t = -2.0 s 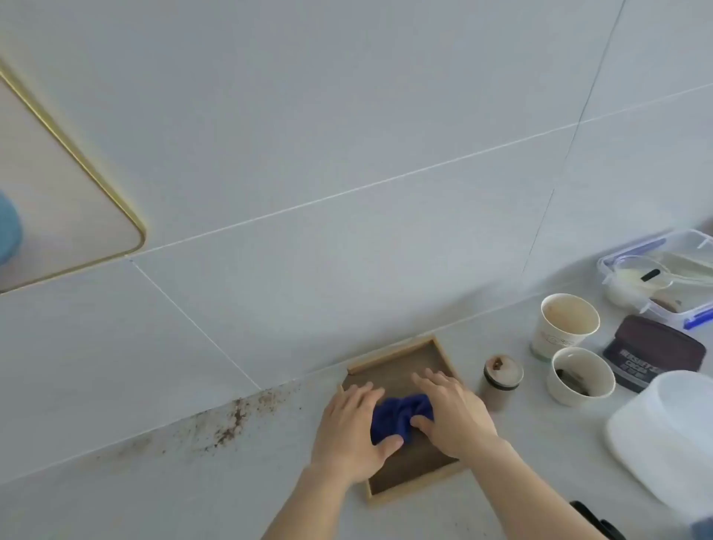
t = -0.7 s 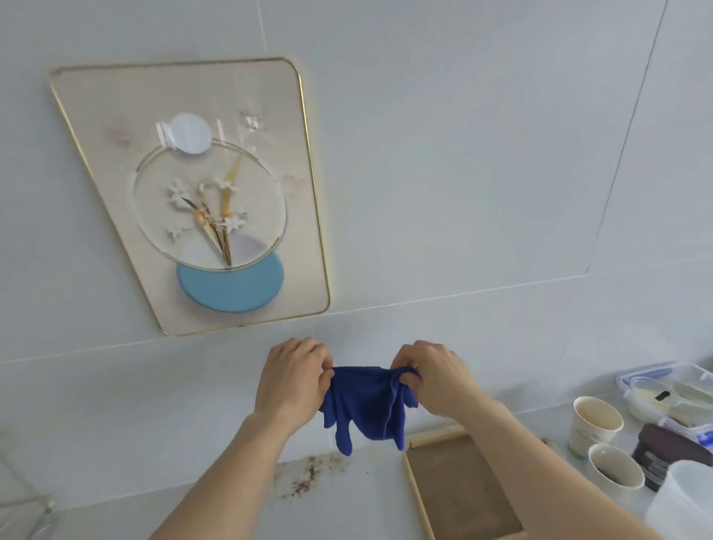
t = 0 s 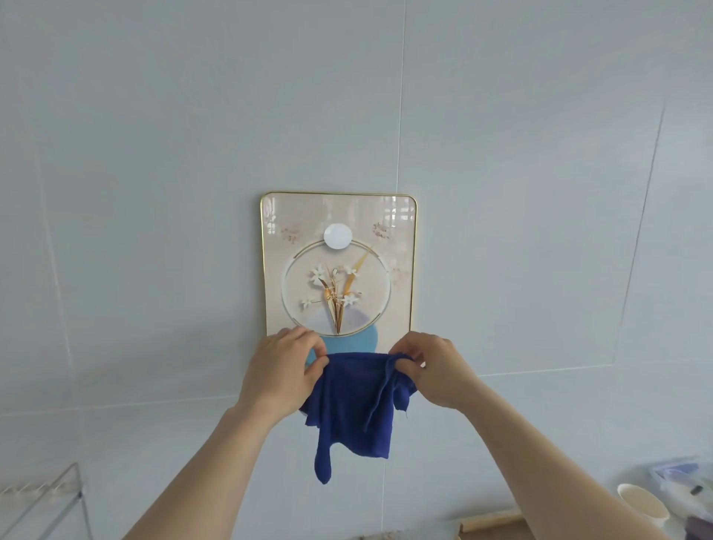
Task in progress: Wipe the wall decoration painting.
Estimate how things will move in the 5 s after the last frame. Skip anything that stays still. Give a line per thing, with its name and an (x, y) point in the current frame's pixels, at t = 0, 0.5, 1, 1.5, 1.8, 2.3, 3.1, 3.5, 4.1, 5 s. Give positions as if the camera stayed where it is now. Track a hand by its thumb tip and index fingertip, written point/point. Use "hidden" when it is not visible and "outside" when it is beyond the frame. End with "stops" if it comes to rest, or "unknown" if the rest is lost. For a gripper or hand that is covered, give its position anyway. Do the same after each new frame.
blue rag: (356, 405) (407, 406) (416, 351) (412, 267) (405, 260) (402, 272) (412, 335) (418, 306) (397, 248) (388, 246)
left hand: (325, 351)/(322, 353) (395, 345)/(394, 349) (378, 298)/(381, 297) (373, 268)/(367, 242) (364, 273)/(354, 243) stops
right hand: (406, 363)/(392, 365) (404, 337)/(397, 342) (414, 315)/(409, 313) (417, 250)/(414, 227) (397, 256)/(407, 233) (386, 273)/(386, 255) (422, 335)/(403, 334) (430, 255)/(431, 250) (395, 229)/(396, 206) (370, 234)/(364, 213)

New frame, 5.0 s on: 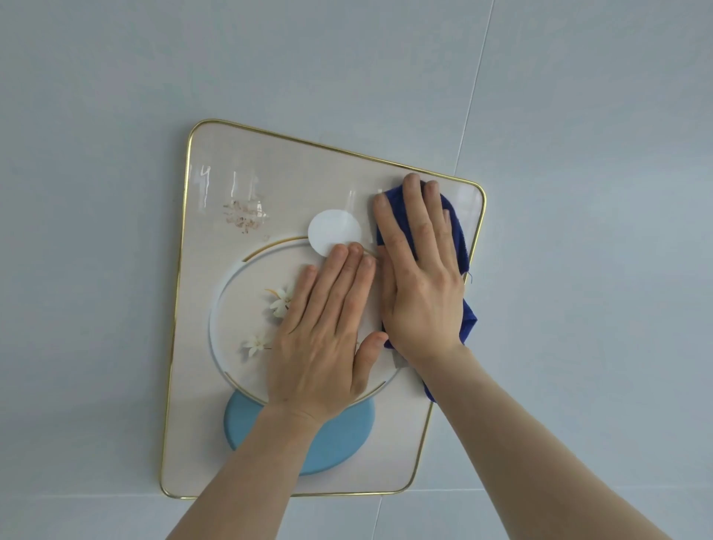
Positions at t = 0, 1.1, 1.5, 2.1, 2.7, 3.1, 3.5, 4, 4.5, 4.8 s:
blue rag: (426, 267) (465, 410) (439, 465) (295, 256) (254, 247) (256, 284) (274, 307) (262, 312) (257, 310) (268, 354)
left hand: (376, 319)/(359, 255) (387, 318)/(366, 262) (298, 303)/(272, 236) (205, 242)/(195, 177) (187, 243)/(184, 180) (185, 241)/(175, 178) (222, 269)/(213, 198) (220, 264)/(206, 196) (198, 251)/(194, 190) (200, 252)/(191, 188)
right hand: (395, 240)/(392, 200) (456, 397)/(407, 355) (438, 353)/(407, 313) (301, 201)/(299, 142) (242, 203)/(223, 155) (218, 255)/(203, 216) (248, 277)/(220, 243) (257, 273)/(235, 234) (246, 266)/(230, 227) (261, 315)/(236, 282)

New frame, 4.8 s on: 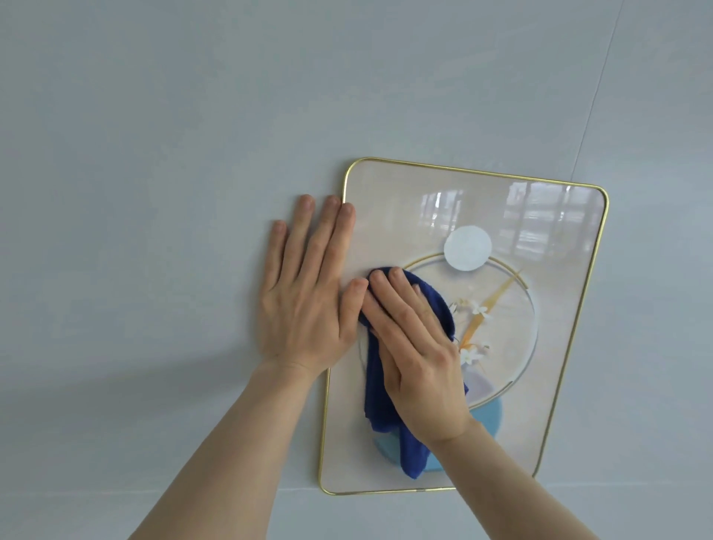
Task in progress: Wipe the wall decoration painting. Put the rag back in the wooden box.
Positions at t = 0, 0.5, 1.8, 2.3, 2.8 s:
blue rag: (405, 359) (441, 476) (589, 476) outside outside
left hand: (355, 266)/(338, 206) (347, 260)/(337, 206) (372, 335)/(333, 265) (599, 522)/(593, 433) outside
right hand: (391, 322)/(371, 292) (458, 402)/(425, 376) (597, 399)/(594, 347) (605, 514)/(613, 468) outside

